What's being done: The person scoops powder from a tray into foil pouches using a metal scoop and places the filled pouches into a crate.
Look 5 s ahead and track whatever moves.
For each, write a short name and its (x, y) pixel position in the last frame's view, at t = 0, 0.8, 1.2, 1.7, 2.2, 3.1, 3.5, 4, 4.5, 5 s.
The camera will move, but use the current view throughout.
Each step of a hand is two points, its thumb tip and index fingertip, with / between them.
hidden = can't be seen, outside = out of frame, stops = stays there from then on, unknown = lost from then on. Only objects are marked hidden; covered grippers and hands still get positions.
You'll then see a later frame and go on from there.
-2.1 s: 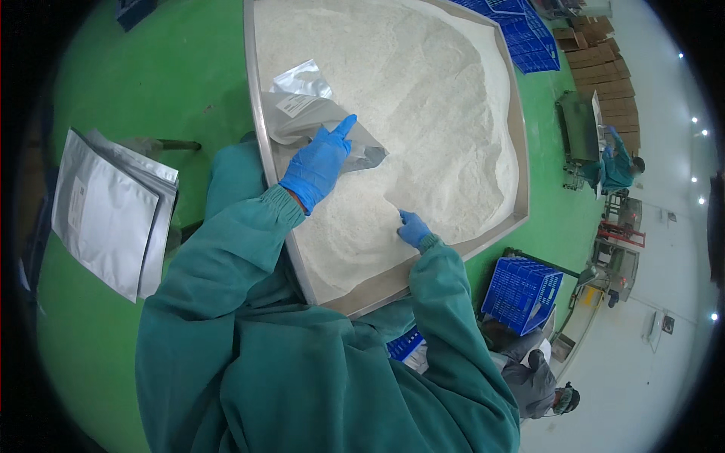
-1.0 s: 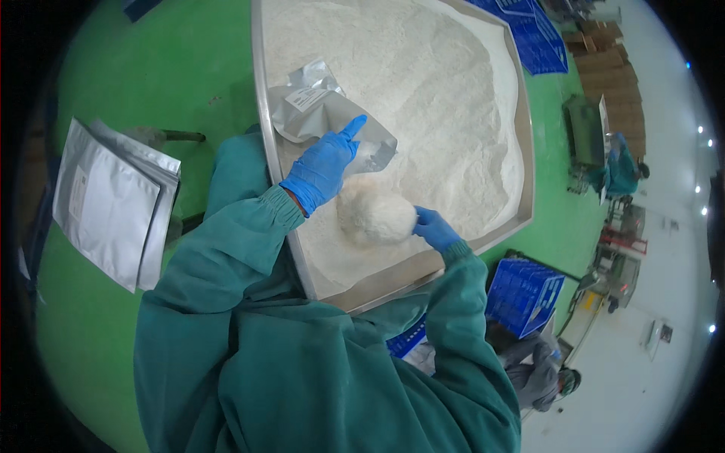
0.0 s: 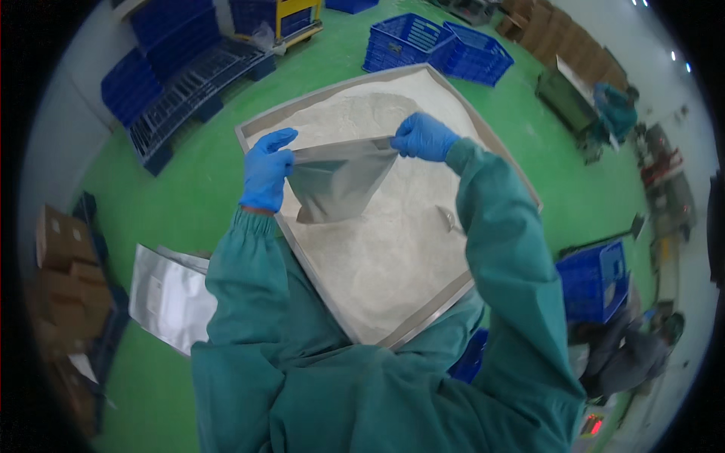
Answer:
silver foil pouch: (338, 179) (541, 314) (583, 379) (536, 382) stops
left hand: (295, 156)/(300, 135) (491, 310)/(503, 299) (601, 366)/(599, 356) (554, 374)/(544, 367) (506, 354)/(500, 345) (215, 304)/(211, 288) (207, 330)/(198, 320) (206, 330)/(198, 317) (203, 321)/(200, 324) (174, 314)/(171, 316)
right hand: (395, 143)/(402, 151) (587, 320)/(585, 311) (625, 380)/(624, 384) (567, 378)/(565, 382) (571, 371)/(567, 377) (365, 277)/(369, 273) (370, 287)/(377, 280) (396, 290)/(399, 287) (396, 290)/(399, 288) (389, 290)/(394, 285)

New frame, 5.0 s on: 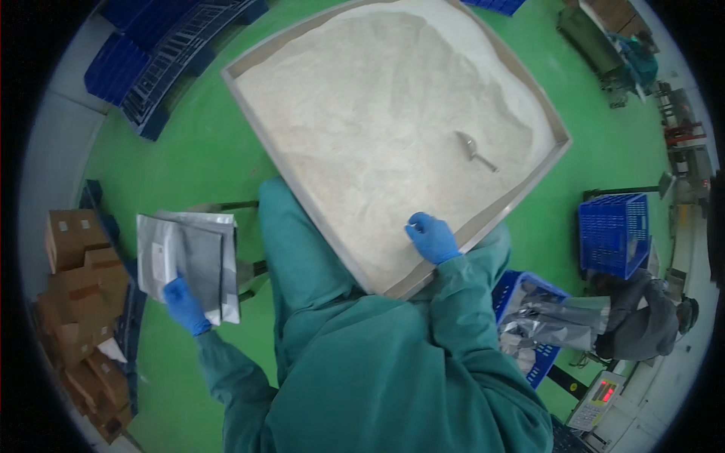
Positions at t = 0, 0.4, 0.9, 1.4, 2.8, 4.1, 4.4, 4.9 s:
metal scoop: (469, 146) (469, 146) (468, 139) (455, 70) (431, 200) (434, 121) (490, 121) (471, 149)
silver foil pouch: (176, 263) (280, 138) (291, 103) (299, 107) (320, 128) (340, 129) (332, 125) (395, 107)
left hand: (180, 277)/(178, 279) (325, 213)/(327, 195) (258, 141)/(260, 126) (323, 132)/(321, 107) (345, 152)/(345, 121) (373, 139)/(368, 110) (356, 105)/(352, 76) (325, 136)/(339, 105)
right hand: (409, 225)/(415, 219) (355, 204)/(352, 191) (462, 149)/(474, 140) (483, 62)/(469, 54) (443, 194)/(434, 180) (432, 128)/(426, 99) (481, 121)/(473, 90) (471, 88)/(479, 92)

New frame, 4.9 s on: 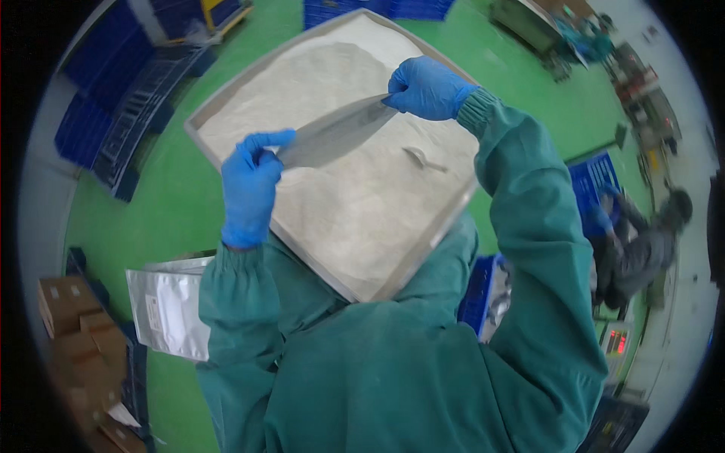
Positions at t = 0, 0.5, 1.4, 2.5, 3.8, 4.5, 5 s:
silver foil pouch: (334, 134) (479, 225) (545, 332) (543, 334) (546, 322) (546, 331) hidden
silver foil pouch: (168, 313) (168, 313) hidden hidden hidden (160, 150) (293, 123)
left hand: (280, 169)/(288, 141) (436, 256)/(449, 244) (554, 328)/(545, 320) (225, 306)/(212, 303) (192, 288)/(182, 286) (186, 198)/(164, 169) (275, 160)/(273, 139)
right hand: (395, 103)/(403, 104) (527, 218)/(530, 217) (572, 321)/(573, 325) (335, 219)/(336, 217) (583, 301)/(584, 301) (557, 324)/(556, 319) (539, 221)/(538, 217)

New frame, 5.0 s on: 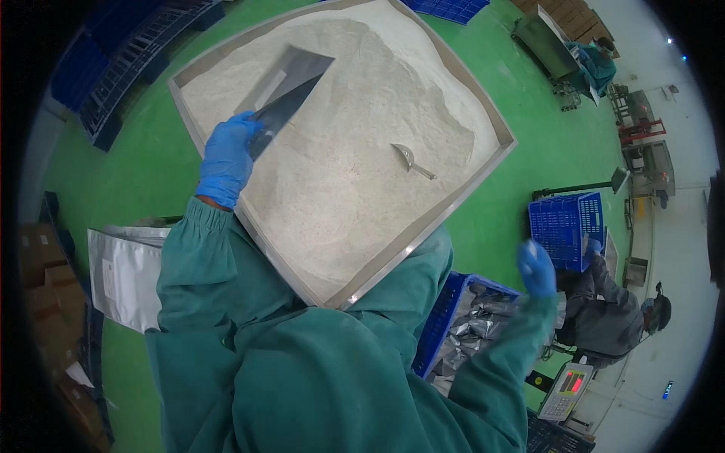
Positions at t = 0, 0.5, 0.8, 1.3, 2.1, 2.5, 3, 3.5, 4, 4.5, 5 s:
metal scoop: (406, 157) (408, 154) (400, 65) (346, 213) (374, 183) (377, 178) (388, 157) (385, 190) (437, 113) (417, 163) (417, 163)
silver foil pouch: (283, 96) (257, 126) (257, 117) (255, 129) (273, 140) (272, 144) (277, 141) (276, 146) (293, 143) (312, 118) (436, 227)
left hand: (254, 135)/(257, 110) (199, 166)/(188, 135) (204, 158)/(206, 131) (269, 151)/(267, 126) (284, 139)/(283, 113) (289, 164)/(285, 130) (291, 137)/(292, 107) (293, 150)/(292, 122) (304, 126)/(307, 108) (242, 100)/(252, 72) (415, 284)/(434, 275)
right hand: (526, 251)/(525, 247) (407, 164)/(418, 160) (432, 62)/(412, 46) (353, 212)/(352, 201) (385, 183)/(374, 174) (384, 175)/(377, 152) (409, 149)/(394, 134) (383, 184)/(375, 171) (436, 131)/(430, 96) (379, 80)/(389, 83) (506, 246)/(508, 241)

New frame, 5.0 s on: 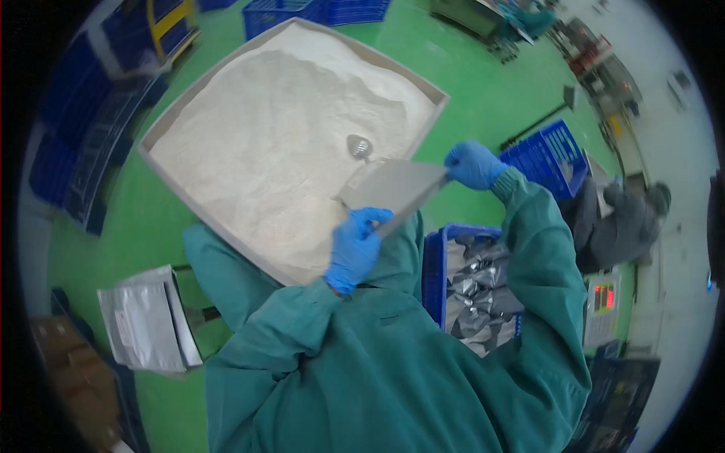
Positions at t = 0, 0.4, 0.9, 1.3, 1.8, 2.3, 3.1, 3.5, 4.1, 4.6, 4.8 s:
metal scoop: (360, 148) (360, 148) (360, 148) (360, 148) (360, 148) (360, 148) (363, 136) (286, 65) (270, 118) (281, 198) (241, 115)
silver foil pouch: (391, 190) (493, 207) (532, 321) (522, 319) (517, 316) (517, 316) hidden hidden hidden hidden hidden
left hand: (373, 234)/(386, 217) (480, 233)/(481, 212) (551, 314)/(542, 305) (533, 305)/(517, 298) (279, 212)/(272, 210) (175, 324)/(169, 323) (176, 346)/(169, 343) (177, 334)/(175, 337) (178, 343)/(174, 343) stops
right hand: (450, 172)/(453, 168) (601, 232)/(599, 236) (577, 302)/(577, 305) (560, 302)/(562, 308) (356, 220)/(356, 218) (255, 231)/(256, 227) (366, 145)/(381, 136) (311, 50)/(296, 46) (290, 100)/(274, 102) (291, 182)/(276, 190) (248, 98)/(245, 102)

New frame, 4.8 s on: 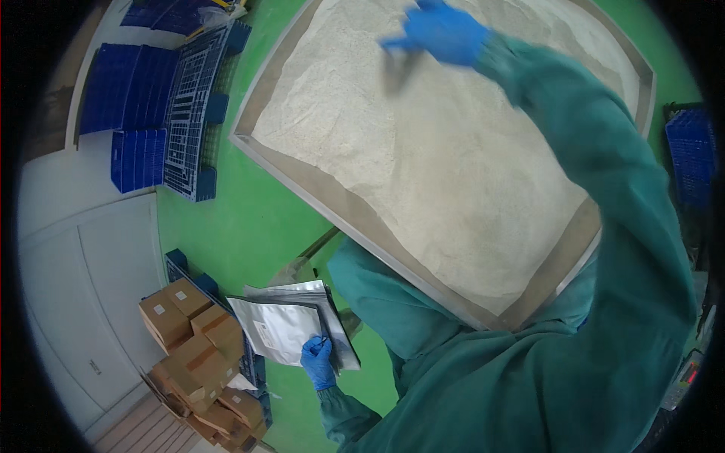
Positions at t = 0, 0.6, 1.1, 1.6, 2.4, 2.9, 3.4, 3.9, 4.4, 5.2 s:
metal scoop: (399, 70) (436, 157) (378, 167) (326, 107) (528, 85) (531, 170) (480, 132) (528, 181) (516, 106) (484, 128)
silver foil pouch: (275, 330) (279, 328) (282, 327) (269, 332) (338, 131) (371, 136) (413, 174) (401, 163) (401, 173) (417, 171)
left hand: (327, 343)/(321, 341) (330, 342)/(322, 341) (334, 341)/(326, 342) (307, 373)/(304, 375) (357, 197)/(353, 165) (352, 180)/(335, 154) (447, 154)/(433, 133) (417, 173)/(397, 146) (438, 157)/(419, 126) (446, 175)/(421, 143)
right hand: (402, 40)/(395, 43) (431, 118)/(417, 121) (394, 148)/(383, 152) (325, 84)/(320, 74) (579, 92)/(547, 60) (560, 172)/(546, 161) (526, 143)/(502, 105) (556, 183)/(542, 169) (565, 115)/(542, 74) (528, 142)/(503, 103)

